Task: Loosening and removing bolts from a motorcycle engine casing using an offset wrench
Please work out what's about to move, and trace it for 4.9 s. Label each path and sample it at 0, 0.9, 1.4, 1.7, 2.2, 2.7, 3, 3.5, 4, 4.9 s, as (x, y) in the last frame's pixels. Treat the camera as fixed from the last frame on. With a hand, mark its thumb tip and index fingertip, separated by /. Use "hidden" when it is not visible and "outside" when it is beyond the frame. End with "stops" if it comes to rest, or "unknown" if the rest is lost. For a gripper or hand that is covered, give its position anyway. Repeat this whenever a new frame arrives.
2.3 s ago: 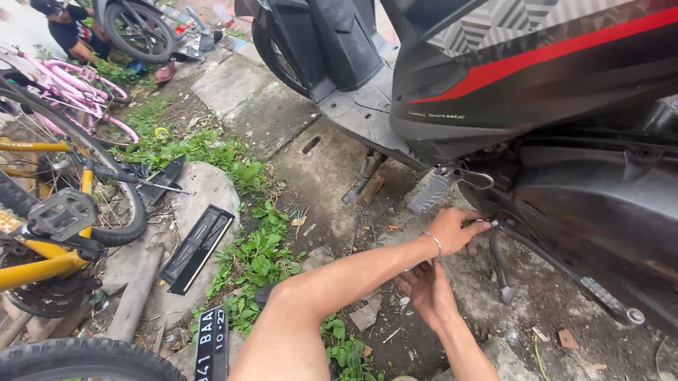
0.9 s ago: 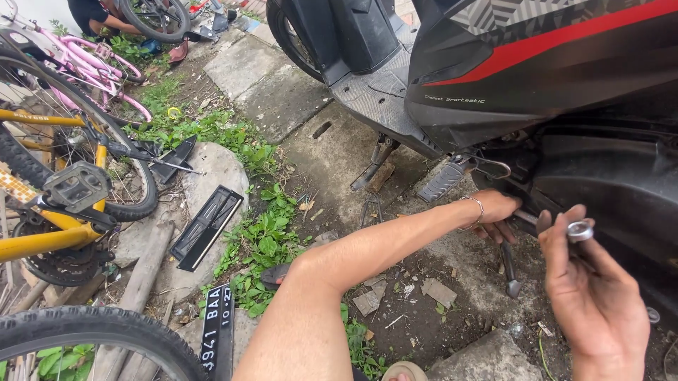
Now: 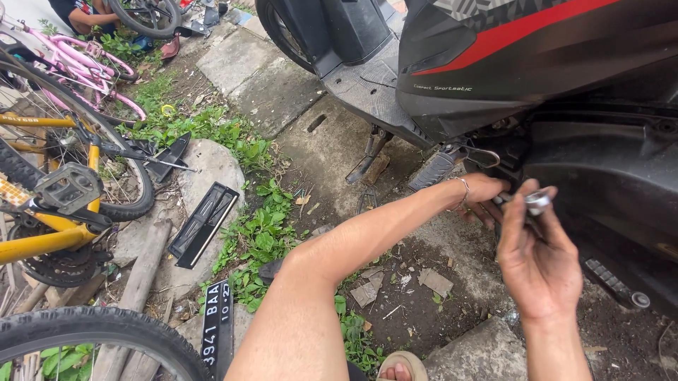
silver offset ring wrench: (522, 201) (457, 248) (461, 245) (463, 248) (444, 243) (448, 242) (419, 247) (448, 243) (517, 210) (502, 212)
left hand: (512, 183)/(505, 211) (507, 203)/(503, 210) (504, 200)/(498, 208) (503, 201)/(495, 199) (502, 200)/(493, 199) (495, 205)/(496, 199) (496, 207)/(496, 201) (501, 205)/(498, 200) (497, 187)/(497, 199) (503, 205)/(499, 199)
right hand: (542, 209)/(547, 192) (431, 272)/(421, 263) (443, 269)/(439, 261) (445, 266)/(445, 258) (436, 253)/(434, 245) (439, 255)/(436, 243) (433, 243)/(431, 232) (456, 242)/(444, 239) (544, 218)/(519, 207) (528, 214)/(513, 200)

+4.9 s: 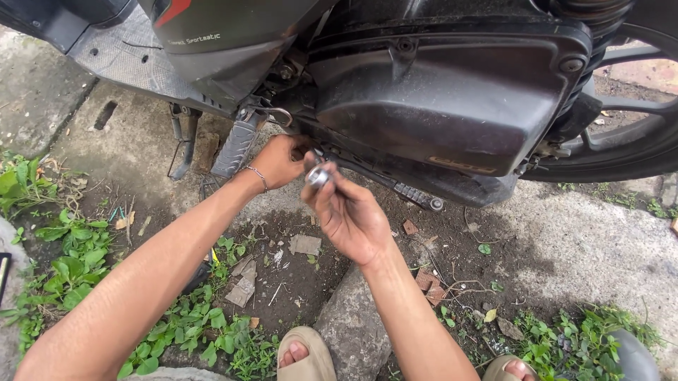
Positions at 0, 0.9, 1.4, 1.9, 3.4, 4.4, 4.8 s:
silver offset ring wrench: (318, 169) hidden hidden hidden (287, 217) (285, 203) hidden
left hand: (323, 159)/(319, 153) (374, 128)/(380, 121) unknown

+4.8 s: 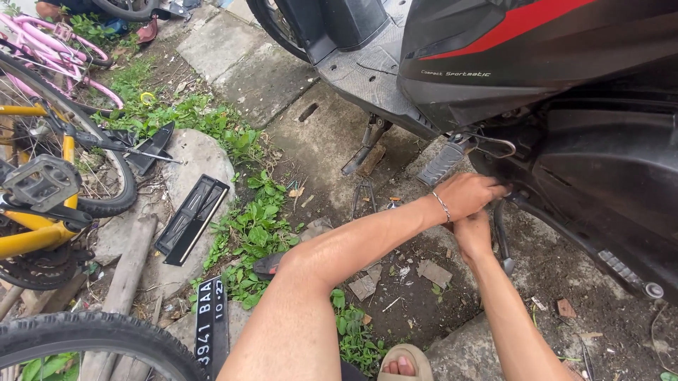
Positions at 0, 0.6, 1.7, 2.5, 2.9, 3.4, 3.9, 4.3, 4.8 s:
silver offset ring wrench: hidden hidden (481, 229) (525, 195) (503, 199) (474, 237) (471, 228) (459, 241) (468, 244)
left hand: (500, 197)/(503, 193) (510, 193)/(508, 184) (519, 181)/(506, 181) (506, 196)/(503, 183) (509, 199)/(506, 188) (489, 188)/(506, 183) (495, 196)/(499, 186) (502, 193)/(503, 185) (505, 190)/(507, 186)
right hand: (447, 201)/(448, 192) (457, 206)/(460, 199) (483, 228)/(472, 219) (602, 204)/(616, 180) (532, 199)/(536, 181) (460, 277)/(446, 269) (477, 260)/(451, 259) (472, 273)/(459, 285) (479, 272)/(464, 282)

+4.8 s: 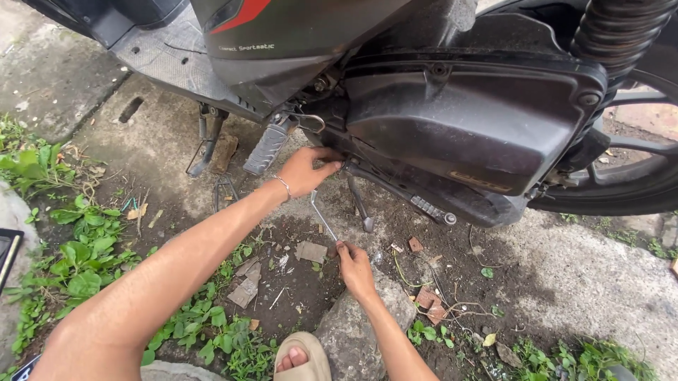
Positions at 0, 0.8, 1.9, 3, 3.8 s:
silver offset ring wrench: (325, 222) (335, 219) (339, 239) stops
right hand: (340, 245)/(330, 259) (348, 242)/(339, 256) (349, 259)/(343, 263) (344, 263)/(337, 275) (347, 265)/(340, 276)

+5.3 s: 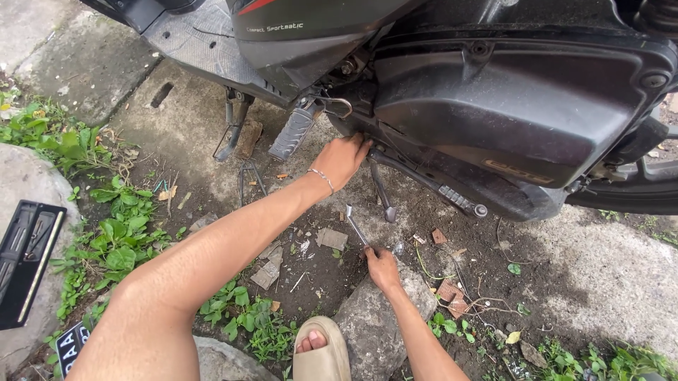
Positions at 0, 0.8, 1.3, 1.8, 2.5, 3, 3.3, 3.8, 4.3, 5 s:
silver offset ring wrench: (358, 230) (358, 229) (358, 230) (359, 230) (380, 201) (372, 179) (374, 182) (376, 191) (375, 205) (378, 211)
left hand: (370, 146)/(363, 147) (367, 148)/(362, 147) (362, 152)/(365, 143) (372, 148)/(357, 157) (361, 144)/(363, 144) (363, 149)/(369, 141) (369, 147)/(362, 145) (372, 142)/(358, 156) (367, 148)/(362, 150) (357, 154)/(362, 144)
right hand: (367, 254)/(359, 265) (366, 255)/(359, 266) (366, 255)/(359, 265) (366, 255)/(359, 265) (383, 191)/(378, 197) (379, 159)/(369, 162) (376, 165)/(373, 164) (373, 177)/(373, 172) (371, 209)/(368, 208) (375, 213)/(372, 210)

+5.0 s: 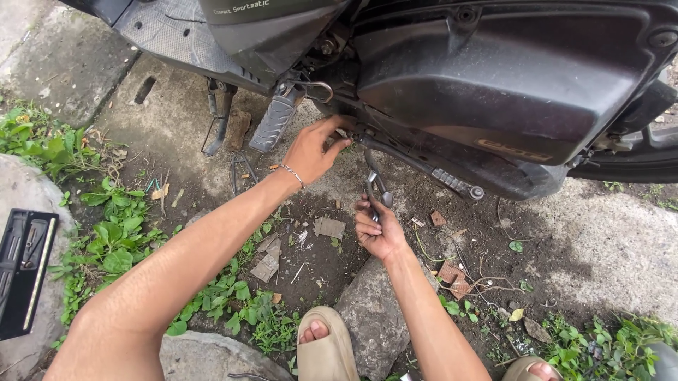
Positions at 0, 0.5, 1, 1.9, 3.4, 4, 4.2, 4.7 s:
silver offset ring wrench: (372, 197) (372, 196) (379, 182) (406, 183) (471, 214) (522, 206) (528, 195) (537, 189)
left hand: (344, 139)/(349, 128) (356, 137)/(345, 129) (347, 138)/(358, 131) (325, 119)/(321, 127) (329, 125)/(335, 120) (335, 115)/(350, 115) (336, 113)/(349, 116) (334, 116)/(344, 116)
right hand: (369, 198)/(366, 197) (369, 198)/(366, 194) (397, 172)/(378, 175) (418, 149)/(409, 159) (441, 188)/(446, 193) (464, 189)/(462, 190) (466, 185)/(463, 187) (460, 186)/(467, 181)

